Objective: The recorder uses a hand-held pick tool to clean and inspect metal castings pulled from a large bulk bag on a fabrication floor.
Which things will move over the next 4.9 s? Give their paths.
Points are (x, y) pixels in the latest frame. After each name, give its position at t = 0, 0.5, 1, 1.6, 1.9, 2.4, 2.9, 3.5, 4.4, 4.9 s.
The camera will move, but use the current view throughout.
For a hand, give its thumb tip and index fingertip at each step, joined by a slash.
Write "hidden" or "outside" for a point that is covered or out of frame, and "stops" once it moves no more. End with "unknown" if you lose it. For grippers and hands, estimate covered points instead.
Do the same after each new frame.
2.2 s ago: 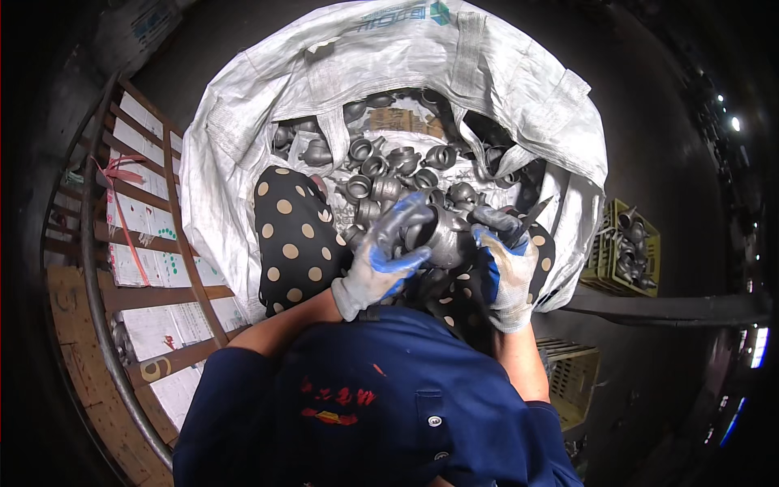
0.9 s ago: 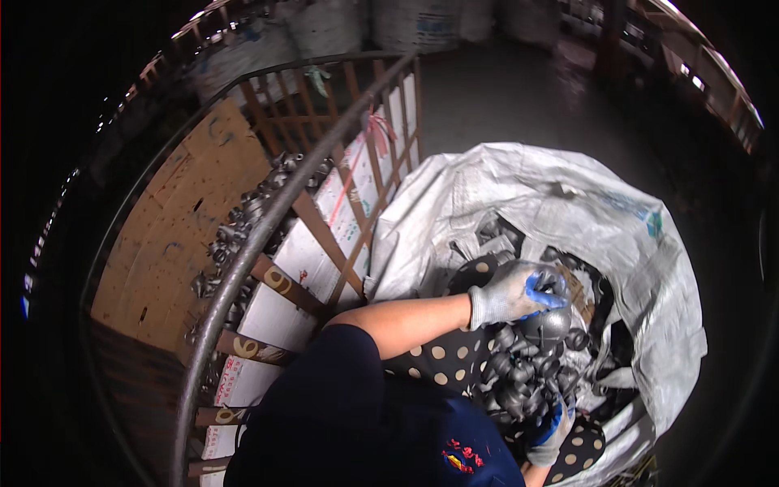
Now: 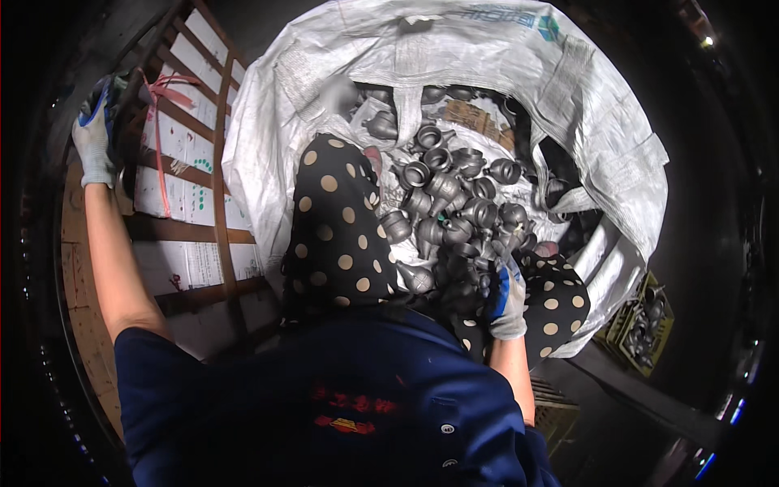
gray metal valve casting with cross rib: (419, 205) (419, 205) (449, 207) (495, 212) (500, 240) (478, 288) (465, 262) (465, 259) (466, 254) (443, 221)
flat metal pick tool: (503, 253) (502, 255) (504, 250) (516, 260) (582, 278) (560, 262) (508, 290) (500, 285) (499, 290) (580, 380)
left hand: (107, 100)/(107, 95) (437, 167)/(434, 165) (446, 196)/(448, 196) (445, 161)/(504, 175) (434, 197)/(463, 194) (471, 226)/(498, 253) (444, 232)/(472, 221) unknown
right hand: (497, 257)/(494, 244) (489, 267)/(486, 254) (490, 265)/(487, 253) (493, 269)/(496, 258) (529, 299)/(542, 267) (538, 296)/(540, 265) (511, 325)/(517, 296) (508, 330)/(510, 304) (506, 339)/(515, 306) (558, 402)/(570, 390)

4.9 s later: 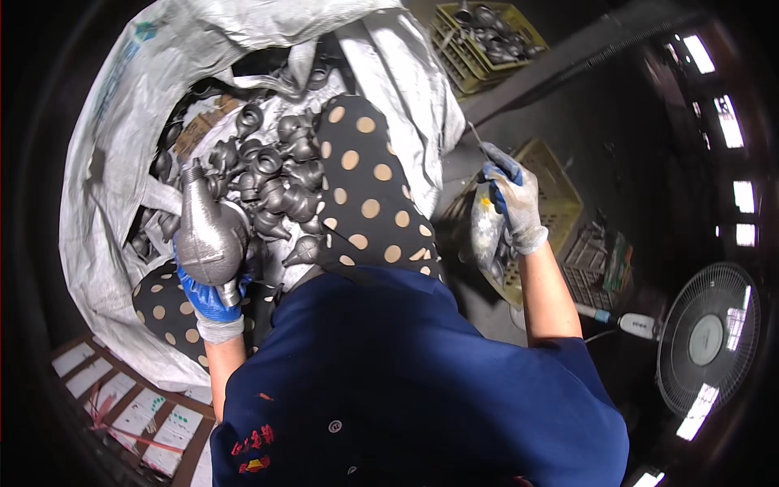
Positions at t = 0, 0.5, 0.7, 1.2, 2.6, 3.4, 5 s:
gray metal valve casting with cross rib: (211, 240) (234, 221) (237, 220) (243, 219) (265, 232) (246, 233) (232, 238)
flat metal pick tool: (478, 140) (491, 243) (491, 235) (489, 226) (277, 235) (262, 217) (263, 239)
left hand: (232, 257)/(213, 229) (251, 255)/(237, 220) (249, 253)/(235, 217) (259, 248)/(240, 213) (228, 235)/(246, 206) (243, 254)/(220, 226) (192, 242)/(209, 217)
right hand: (489, 177)/(485, 156) (490, 247)/(492, 238) (490, 242)/(491, 231) (489, 239)/(489, 230) (331, 230)/(297, 217) (318, 218)/(275, 206) (323, 232)/(277, 225)

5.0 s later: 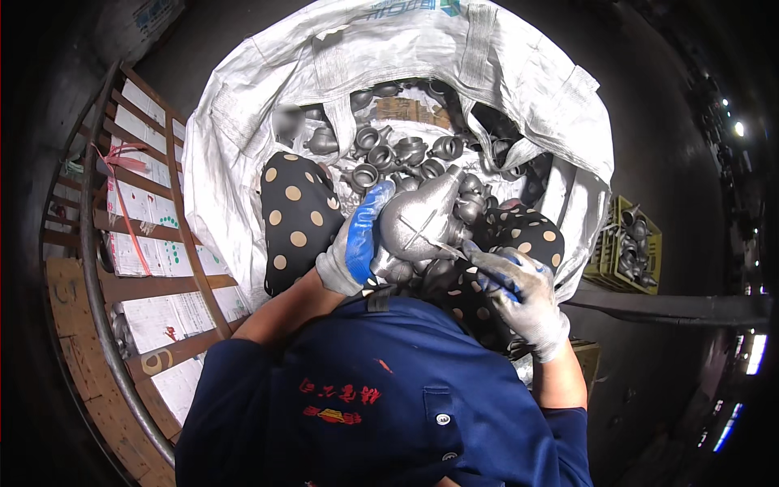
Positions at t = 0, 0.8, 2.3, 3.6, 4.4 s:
flat metal pick tool: (454, 251) (453, 250) (472, 255) (509, 234) (452, 254)
left hand: (389, 189)/(421, 192) (389, 192)/(418, 197) (425, 256)/(425, 210) (410, 229)/(417, 197) (386, 199)/(412, 197)
right hand: (492, 287)/(479, 255) (493, 294)/(475, 259) (445, 277)/(467, 229) (467, 264)/(478, 219) (488, 287)/(477, 260)

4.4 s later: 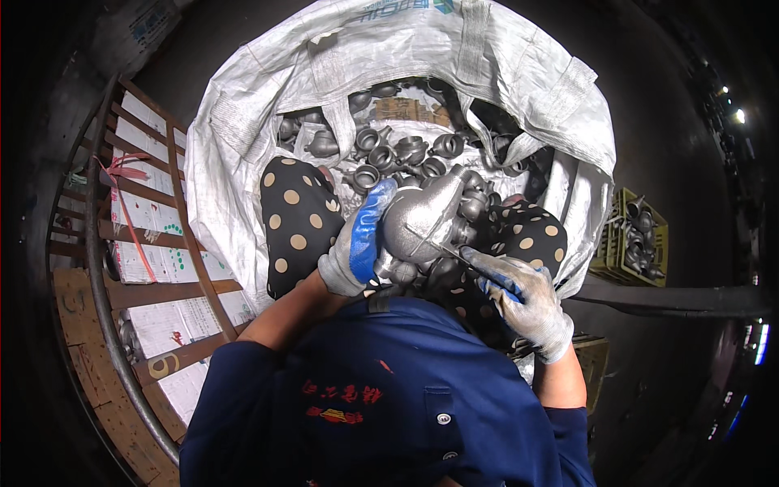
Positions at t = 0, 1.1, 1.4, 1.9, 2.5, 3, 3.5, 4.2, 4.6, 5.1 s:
gray metal valve casting with cross rib: (421, 222) (427, 231) (435, 244) (451, 229) (448, 234) (449, 234) (441, 227) (426, 218) stops
flat metal pick tool: (450, 252) (483, 209) (508, 189) (530, 199) (527, 200) (522, 208) (527, 200) (468, 225) stops
left hand: (384, 200)/(410, 197) (412, 241)/(411, 203) (431, 270)/(437, 213) (416, 266)/(423, 217) (439, 262)/(446, 218) (456, 265)/(442, 196) (444, 252)/(430, 187) (433, 246)/(409, 176) stops
right hand: (488, 284)/(476, 258) (461, 234)/(458, 209) (483, 205)/(470, 188) (491, 211)/(488, 196) (489, 216)/(491, 202) (489, 213)/(484, 207) (511, 227)/(512, 194) (483, 264)/(483, 236) stops

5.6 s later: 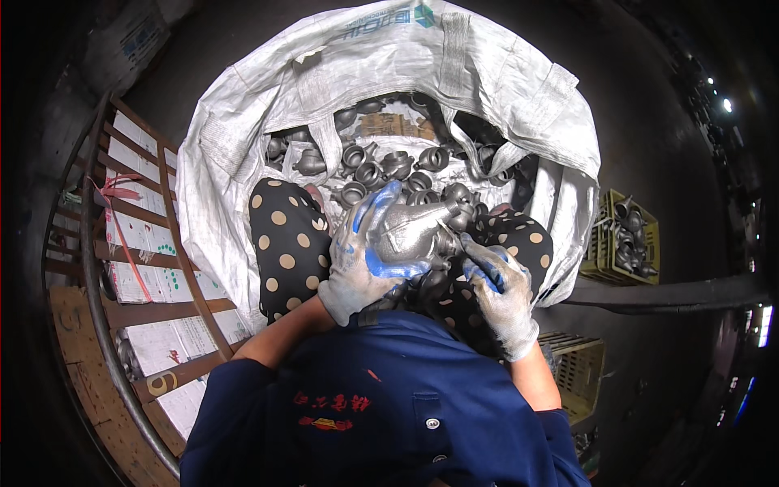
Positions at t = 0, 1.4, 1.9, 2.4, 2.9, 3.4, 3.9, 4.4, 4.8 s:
gray metal valve casting with cross rib: (414, 233) (417, 235) (431, 247) (430, 259) (428, 246) (408, 225) (265, 170) (69, 247) hidden
flat metal pick tool: (453, 236) (432, 255) (516, 204) (504, 212) (505, 209) (473, 221) (466, 239) (453, 222) (456, 220)
left hand: (420, 263)/(392, 194) (425, 268)/(402, 198) (423, 270)/(419, 210) (429, 280)/(440, 228) (380, 241)/(394, 226) (365, 221)/(373, 211) (235, 149)/(230, 132) (47, 256)/(44, 263) (199, 135)/(200, 119)
right hand: (470, 274)/(467, 248) (450, 281)/(439, 255) (472, 231)/(479, 196) (463, 231)/(461, 209) (473, 223)/(465, 218) (453, 235)/(444, 234) (455, 237)/(443, 227) stops

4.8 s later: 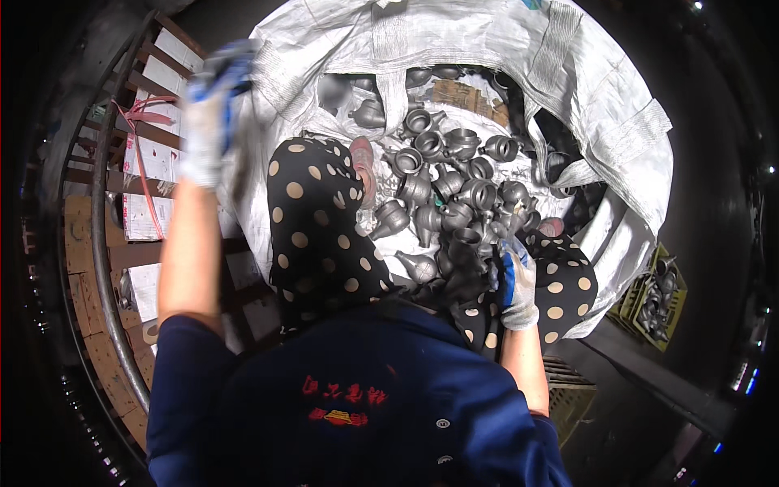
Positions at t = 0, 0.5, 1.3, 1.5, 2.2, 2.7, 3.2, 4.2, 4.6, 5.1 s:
gray metal valve casting: (389, 219) (415, 201) (482, 209) (484, 216) (471, 225) (466, 216) (466, 223) (467, 224) (466, 229) (466, 230)
flat metal pick tool: (510, 231) (504, 232) (530, 227) (539, 228) (496, 260) (489, 267) (497, 273) (499, 264) (491, 273) (503, 268)
left hand: (241, 69)/(247, 51) (403, 188)/(399, 188) (457, 211)/(464, 198) (456, 227)/(477, 221) (435, 252)/(458, 220) (422, 252)/(442, 231) (424, 260)/(455, 244) (438, 251)/(460, 233) (437, 247)/(457, 231) (439, 258)/(459, 231)
right hand: (504, 244)/(496, 230) (493, 251)/(486, 238) (514, 238)/(515, 217) (523, 249)/(522, 226) (505, 316)/(512, 280) (505, 322)/(510, 287) (516, 311)/(509, 283) (520, 323)/(519, 288) stops

